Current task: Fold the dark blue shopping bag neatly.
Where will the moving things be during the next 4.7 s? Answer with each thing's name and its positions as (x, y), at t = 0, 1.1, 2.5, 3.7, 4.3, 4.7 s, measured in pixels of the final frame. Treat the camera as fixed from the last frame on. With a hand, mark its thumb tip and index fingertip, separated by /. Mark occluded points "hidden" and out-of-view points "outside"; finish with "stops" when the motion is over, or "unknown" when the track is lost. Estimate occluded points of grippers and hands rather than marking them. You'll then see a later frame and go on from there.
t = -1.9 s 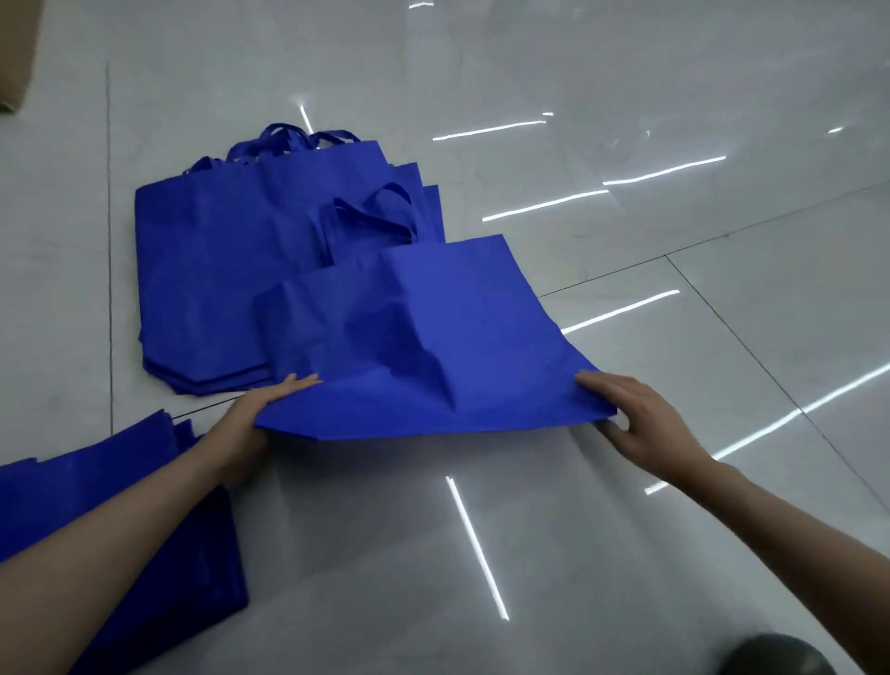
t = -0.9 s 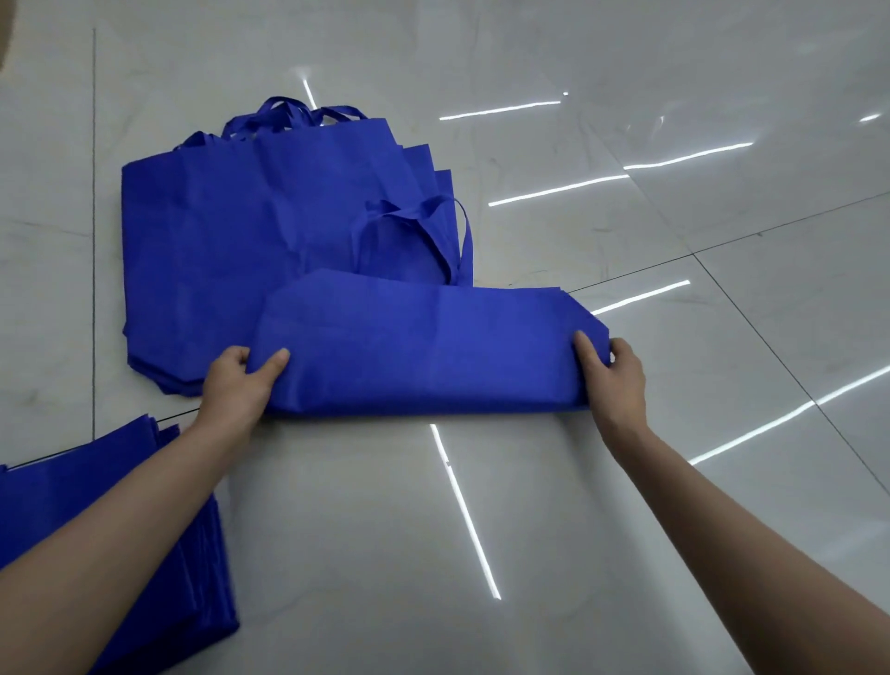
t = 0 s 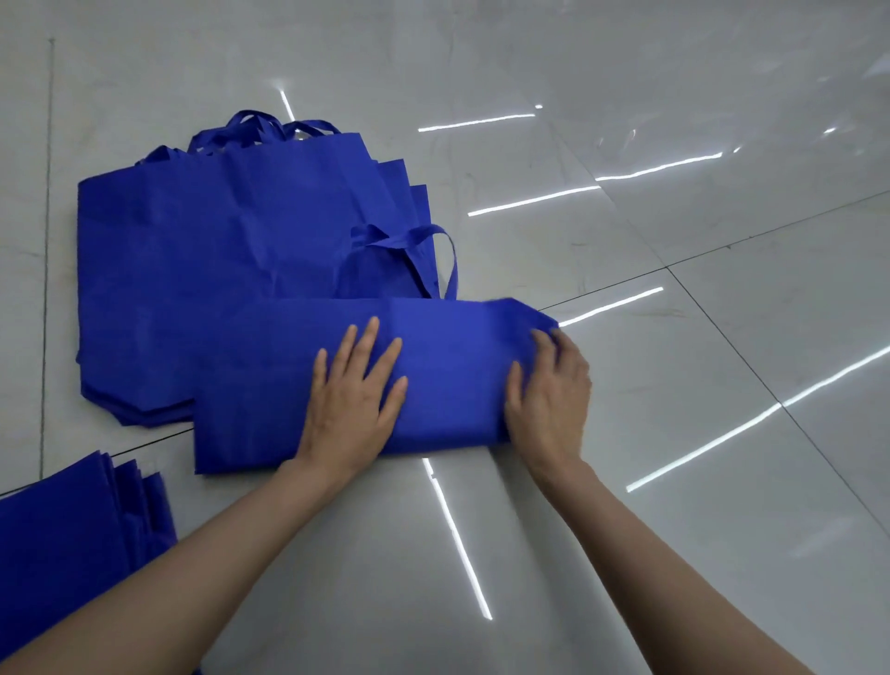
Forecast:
dark blue shopping bag: (382, 379) (369, 411) (451, 465) (471, 454) (465, 476) (464, 484)
left hand: (402, 381)/(393, 344) (318, 424)/(286, 382) (395, 451)/(373, 406) (359, 459)/(356, 430) (435, 473)/(448, 437) (426, 475)/(428, 443)
right hand: (521, 364)/(539, 337) (444, 405)/(461, 364) (529, 440)/(532, 396) (522, 487)/(499, 462) (507, 525)/(486, 460) (506, 548)/(494, 473)

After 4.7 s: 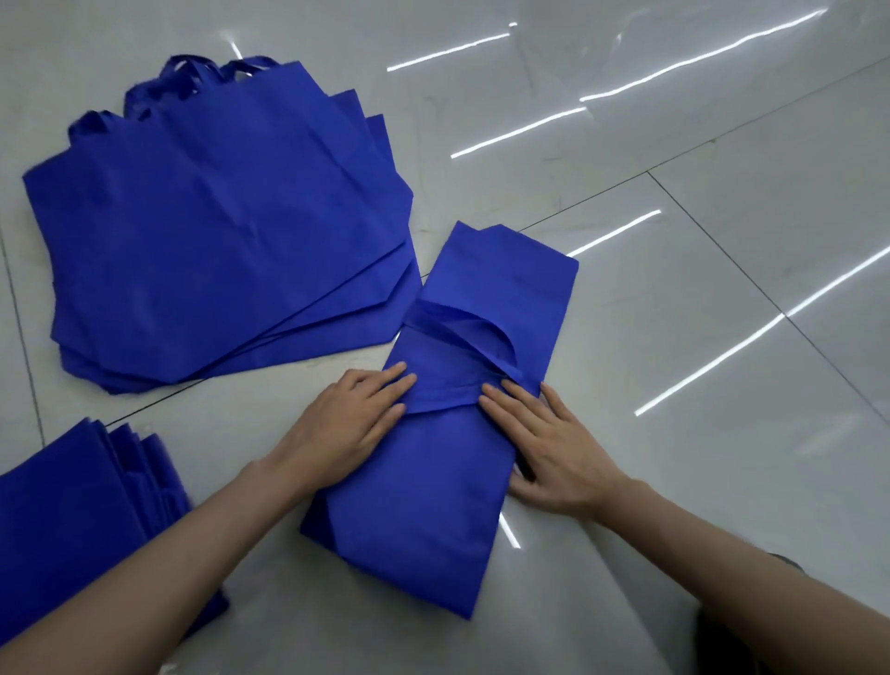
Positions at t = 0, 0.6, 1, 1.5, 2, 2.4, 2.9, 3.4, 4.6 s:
dark blue shopping bag: (452, 411) (472, 326) (489, 304) (491, 307) (491, 315) (489, 335) (456, 372) (230, 445) (115, 558)
left hand: (410, 404)/(414, 377) (408, 361)/(414, 364) (425, 314)/(395, 347) (468, 326)/(457, 301) (465, 330)/(456, 300) (453, 327)/(438, 290) (405, 356)/(381, 326) (105, 457)/(53, 409) (85, 541)/(50, 516)
right hand: (499, 463)/(481, 398) (535, 371)/(517, 388) (558, 341)/(544, 365) (514, 335)/(526, 290) (525, 319)/(539, 290) (474, 260)/(515, 255) (505, 296)/(524, 315) (290, 357)/(307, 338) (104, 533)/(94, 465)

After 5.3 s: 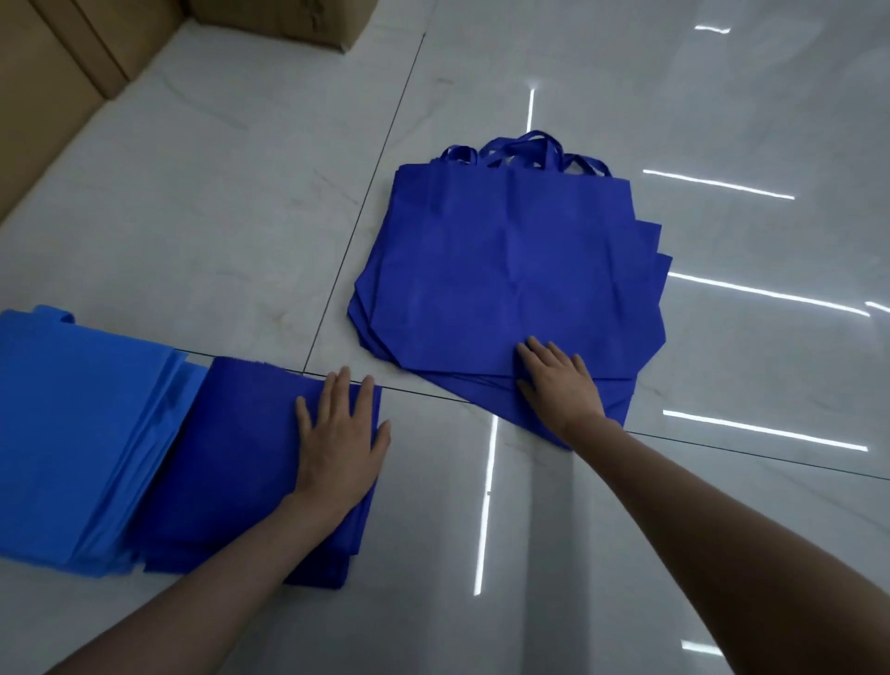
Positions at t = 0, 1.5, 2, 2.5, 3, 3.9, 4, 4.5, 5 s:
dark blue shopping bag: (257, 459) (289, 442) stops
dark blue shopping bag: (512, 271) (715, 511) (672, 512) (665, 507) (650, 504) (670, 505) (672, 502) (649, 498) (625, 497)
left hand: (385, 421)/(365, 375) (541, 462)/(538, 468) (520, 458)/(503, 431) (625, 489)/(600, 455) (605, 484)/(595, 438) (605, 478)/(575, 439) (609, 477)/(583, 431) (563, 507)/(558, 463) (528, 496)/(551, 481)
right hand: (522, 374)/(523, 337) outside (841, 569)/(839, 587) (735, 525)/(756, 485) (715, 532)/(713, 488) (770, 396)/(781, 337) (758, 448)/(741, 391) (659, 593)/(668, 523) (668, 601)/(650, 546)

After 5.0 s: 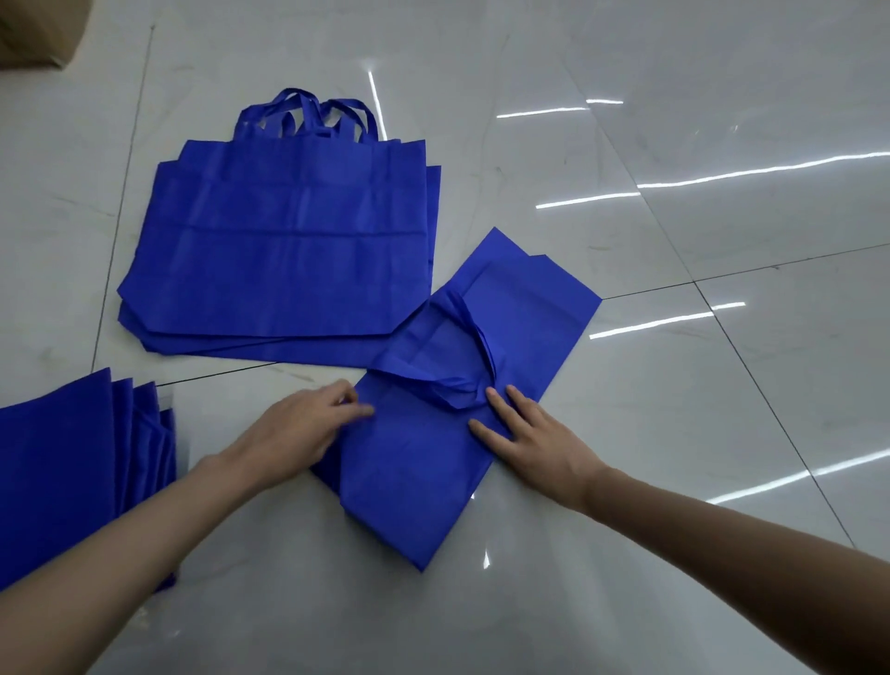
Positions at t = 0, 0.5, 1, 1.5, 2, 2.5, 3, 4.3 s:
dark blue shopping bag: (448, 390) (465, 399) (490, 335) (494, 312) (486, 376) (475, 367) (473, 372) (170, 412)
left hand: (344, 422)/(371, 402) (385, 411)/(421, 401) (426, 357)/(426, 360) (441, 309)/(415, 346) (428, 342)/(391, 336) (504, 422)/(460, 369) (484, 429)/(428, 386) (132, 433)/(111, 382)
right hand: (512, 462)/(483, 422) (521, 448)/(510, 396) (536, 376)/(523, 385) (544, 340)/(545, 367) (488, 346)/(476, 318) (486, 343)/(480, 317) (486, 396)/(468, 360) (292, 372)/(288, 340)

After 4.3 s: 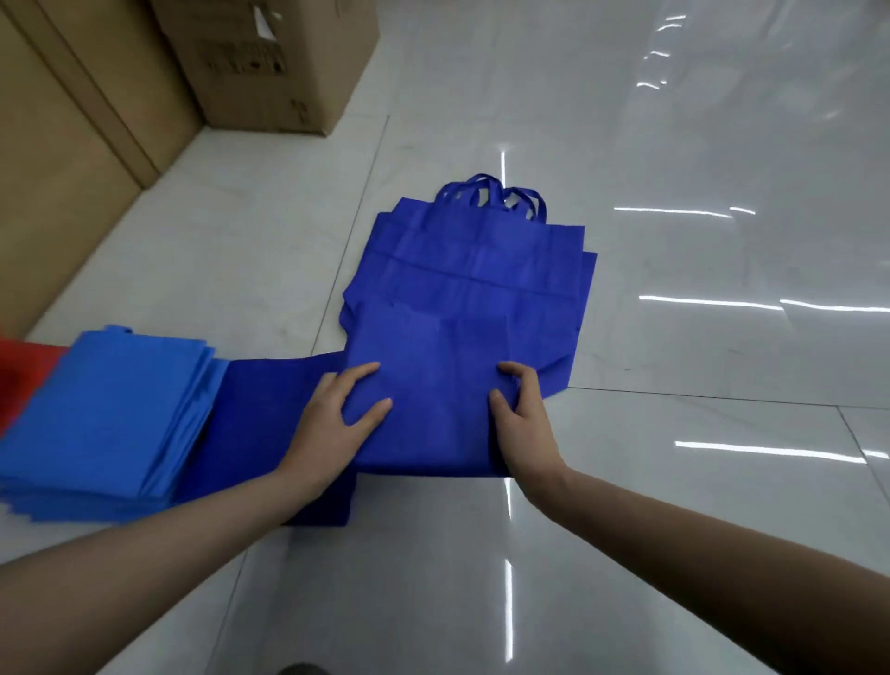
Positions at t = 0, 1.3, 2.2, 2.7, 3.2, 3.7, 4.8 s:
dark blue shopping bag: (427, 390) (303, 447) (286, 409) stops
dark blue shopping bag: (480, 264) (480, 264) (488, 300) (548, 372) (590, 413) (611, 404) (599, 417)
left hand: (387, 398)/(380, 360) (313, 429)/(309, 404) (398, 397)/(397, 369) (441, 425)/(478, 375) (440, 435)/(506, 418) (495, 401)/(489, 413) (556, 422)/(543, 399)
right hand: (497, 386)/(497, 363) (325, 451)/(328, 408) (507, 398)/(501, 376) (629, 498)/(616, 465) (766, 542)/(732, 478) (757, 455)/(748, 461) (572, 423)/(567, 392)

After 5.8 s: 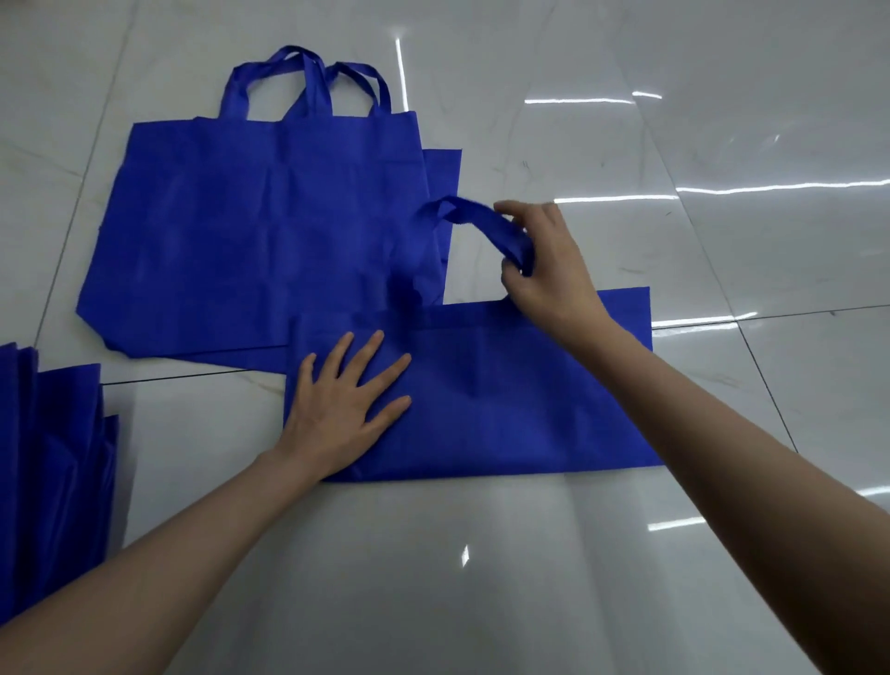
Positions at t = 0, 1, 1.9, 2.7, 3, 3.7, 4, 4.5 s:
dark blue shopping bag: (473, 392) (453, 458) (458, 476) (454, 466) (477, 371) (470, 351) (468, 358) (474, 380)
left hand: (407, 394)/(403, 358) (362, 465)/(336, 474) (415, 468)/(408, 455) (364, 484)/(403, 447) (430, 420)/(401, 422) (477, 361)/(471, 314) (460, 375)/(449, 337) (453, 394)/(446, 354)
right hand: (516, 263)/(500, 206) (525, 500)/(490, 443) (506, 471)/(498, 449) (520, 517)/(495, 445) (523, 429)/(510, 449) (523, 381)/(546, 329) (479, 352)/(489, 306) (504, 324)/(520, 308)

